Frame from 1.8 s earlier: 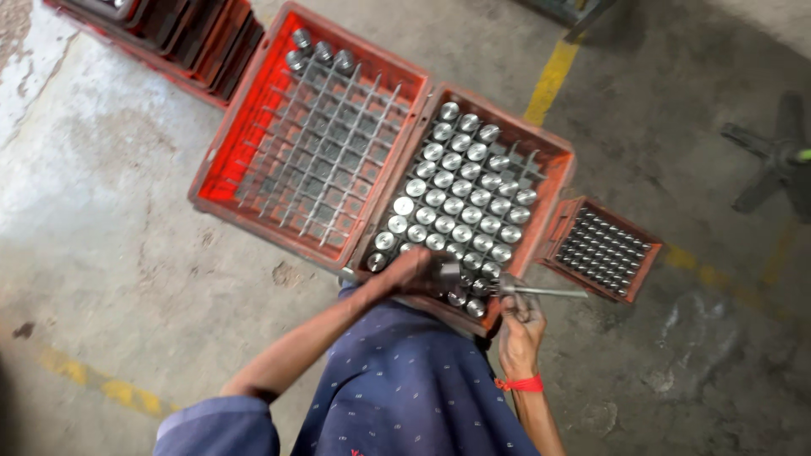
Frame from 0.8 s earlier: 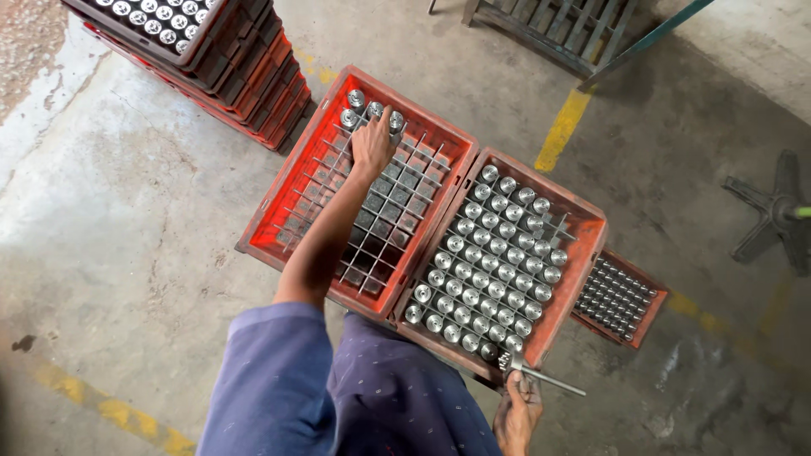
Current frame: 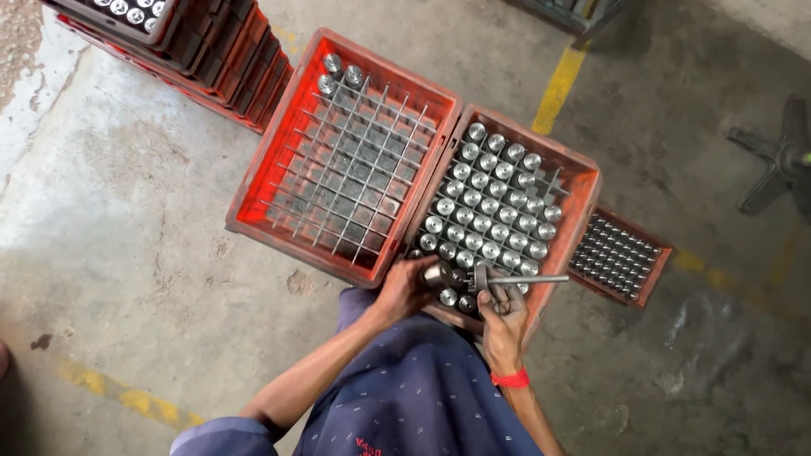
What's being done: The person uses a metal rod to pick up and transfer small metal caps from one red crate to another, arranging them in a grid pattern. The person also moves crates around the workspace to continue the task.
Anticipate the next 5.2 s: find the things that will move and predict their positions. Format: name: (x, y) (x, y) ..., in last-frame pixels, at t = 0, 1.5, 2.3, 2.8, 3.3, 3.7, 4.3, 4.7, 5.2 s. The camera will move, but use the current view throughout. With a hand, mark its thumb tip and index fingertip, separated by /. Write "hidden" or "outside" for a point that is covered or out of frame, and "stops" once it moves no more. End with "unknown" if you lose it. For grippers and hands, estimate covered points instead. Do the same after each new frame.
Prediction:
metal rod tool with pronged head: (504, 279) (545, 325) (510, 310) (497, 298) (543, 313) (591, 345) (551, 333) (525, 332) (501, 286)
small metal cap: (327, 85) (327, 85) (326, 113) (445, 310) (471, 308) (539, 174) (552, 171) stops
small metal cap: (354, 76) (354, 76) (354, 76) (354, 76) (354, 76) (354, 76) (354, 76) (361, 75) (412, 250)
left hand: (435, 292)/(440, 264) (407, 153)/(417, 126) (342, 126)/(314, 104) (453, 325)/(452, 301) (471, 323)/(479, 289) (528, 191)/(538, 155) (375, 111)/(355, 84) (366, 87)/(359, 63) (427, 262)/(432, 244)
right hand: (481, 293)/(492, 271) (526, 329)/(533, 319) (489, 314)/(497, 302) (475, 317)/(483, 289) (517, 327)/(528, 301) (567, 345)/(580, 331) (528, 334)/(539, 320) (500, 333)/(514, 320) (476, 299)/(490, 275)

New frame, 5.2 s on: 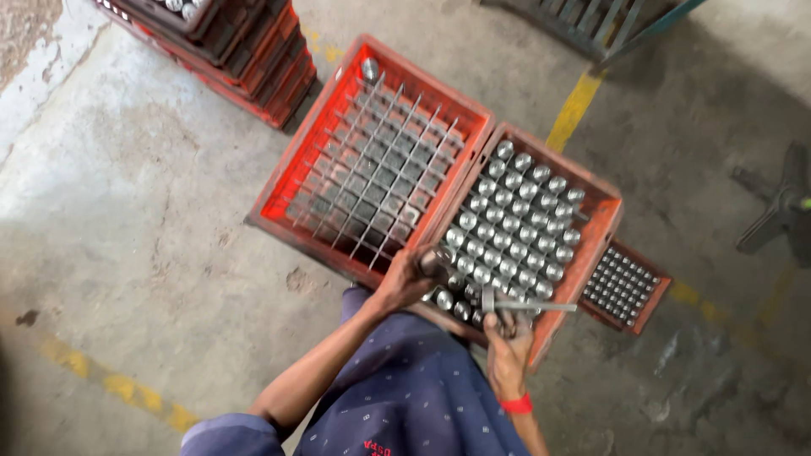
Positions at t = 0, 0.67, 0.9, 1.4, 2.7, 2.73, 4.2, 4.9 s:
metal rod tool with pronged head: (513, 304) (544, 325) (574, 351) (560, 367) (514, 303) (514, 304) (574, 387) (446, 366)
small metal cap: (433, 262) (471, 306) (535, 228) (582, 221) (582, 221) (582, 221) (582, 221) hidden
small metal cap: (370, 68) (370, 68) (370, 68) (370, 68) (436, 275) (441, 285) (587, 204) hidden
left hand: (444, 275)/(450, 257) (463, 316)/(475, 287) (527, 243)/(532, 211) (514, 209)/(531, 194) (454, 286)/(447, 272) (454, 295)/(449, 278) (512, 223)/(514, 207) (406, 317)/(416, 291)
right hand: (487, 316)/(502, 293) (518, 336)/(531, 315) (544, 353)/(561, 345) (534, 367)/(549, 354) (489, 313)/(503, 292) (489, 316)/(503, 293) (568, 396)/(565, 379) (443, 350)/(423, 349)

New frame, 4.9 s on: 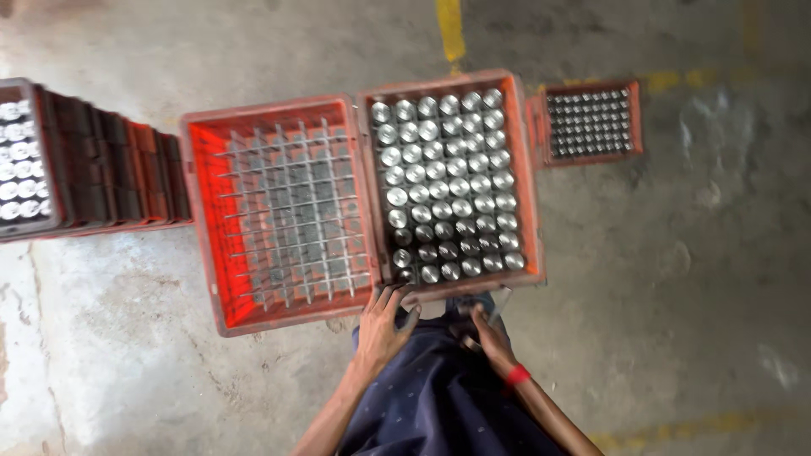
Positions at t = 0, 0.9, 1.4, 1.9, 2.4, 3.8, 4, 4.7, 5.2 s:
metal rod tool with pronged head: (488, 310) (589, 249) (585, 205) (593, 227) (665, 209) hidden (694, 106) (665, 174) (598, 281)
red crate filled with metal caps: (450, 186) (503, 232) (505, 249) (509, 253) (595, 271) (605, 105) (613, 113) stops
left hand: (416, 308)/(408, 281) (557, 315)/(540, 287) (423, 260)/(402, 275) (414, 287)/(407, 298) (526, 336)/(523, 348) (568, 99)/(548, 113) (606, 144)/(574, 144) (650, 328)/(638, 337) (551, 360)/(543, 340)
right hand: (475, 301)/(462, 310) (563, 257)/(562, 258) (580, 233)/(578, 223) (586, 248)/(584, 240) (647, 233)/(639, 220) (643, 112)/(655, 112) (671, 93)/(669, 117) (662, 183)/(657, 172) (598, 295)/(588, 284)

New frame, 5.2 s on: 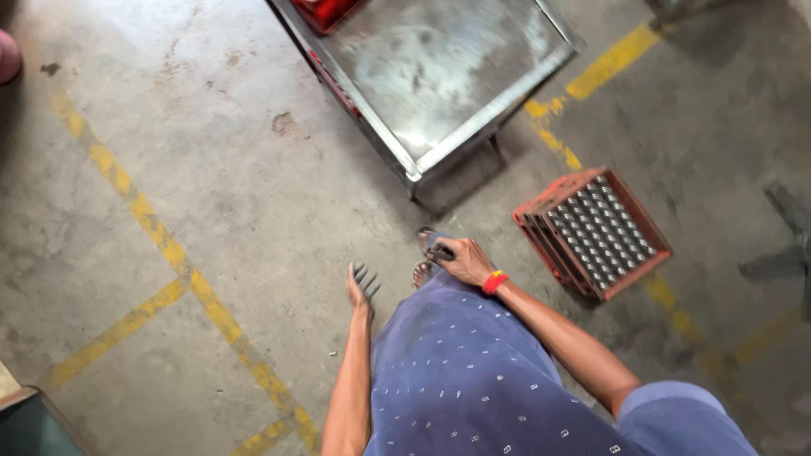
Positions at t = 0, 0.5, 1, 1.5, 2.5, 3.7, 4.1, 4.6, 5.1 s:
metal rod tool with pronged head: (442, 252) (353, 177) outside (428, 25) (505, 144) (277, 47) (228, 4) outside outside
red crate with mostly empty grid: (327, 10) (327, 10) outside outside (473, 71) (465, 40) stops
left hand: (347, 249)/(362, 248) (285, 158)/(307, 149) (260, 214)/(258, 221) (184, 70)/(190, 81) (268, 186)/(268, 191) (155, 97)/(172, 113) outside outside outside
right hand: (429, 256)/(435, 249) (354, 181)/(348, 175) outside (397, 22)/(411, 30) (478, 147)/(481, 154) (272, 51)/(272, 40) (220, 5)/(220, 5) outside outside

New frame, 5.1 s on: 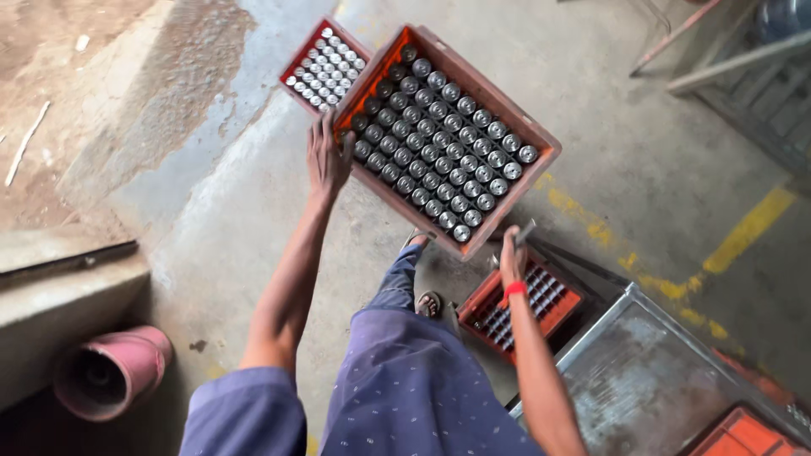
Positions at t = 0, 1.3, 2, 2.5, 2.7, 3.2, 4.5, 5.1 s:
metal rod tool with pronged head: (521, 237) (515, 348) outside outside outside outside outside outside
red crate with mostly empty grid: (748, 437) (748, 437) (748, 437) (748, 437) (748, 437) (748, 437) outside (723, 454)
red crate filled with metal caps: (444, 142) (416, 287) (502, 375) (585, 382) (595, 380) (628, 368) (622, 441) (622, 441)
left hand: (353, 131)/(331, 102) (383, 209)/(381, 212) (578, 334)/(568, 304) (724, 446)/(771, 426) (515, 409)/(529, 392) (367, 423)/(361, 407) outside outside
right hand: (511, 209)/(509, 210) (495, 346)/(509, 356) outside outside outside (560, 442)/(549, 438) outside outside

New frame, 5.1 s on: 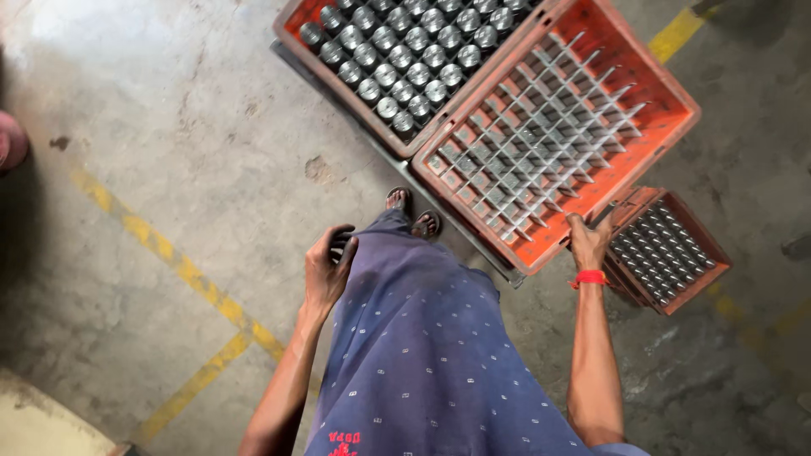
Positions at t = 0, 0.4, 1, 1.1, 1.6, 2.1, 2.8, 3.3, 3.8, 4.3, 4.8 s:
metal rod tool with pronged head: (597, 218) (597, 216) (546, 240) (518, 225) (484, 212) (506, 184) (570, 227) (535, 223) (510, 203) (527, 203) (521, 218)
small metal cap: (403, 122) (403, 122) (410, 135) (412, 139) (403, 90) (441, 160) (448, 184) (442, 165) stops
small metal cap: hidden hidden hidden hidden hidden (419, 108) (419, 108) (419, 108) (421, 109) (473, 183) (485, 217)
left hand: (355, 240)/(350, 228) (366, 230)/(362, 219) (409, 146)/(407, 125) (410, 148)/(407, 134) (397, 128)/(410, 104) (441, 187)/(445, 173) (433, 212)/(450, 178) (415, 165)/(429, 157) (419, 133)/(416, 109) (468, 205)/(469, 187) (476, 245)/(480, 222)
right hand: (572, 214)/(588, 202) (573, 203)/(610, 191) (545, 226)/(528, 218) (510, 219)/(501, 207) (453, 209)/(470, 192) (465, 186)/(492, 165) (543, 236)/(552, 216) (508, 227)/(523, 208) (484, 206)/(497, 190) (497, 209)/(512, 190) (491, 232)/(500, 207)

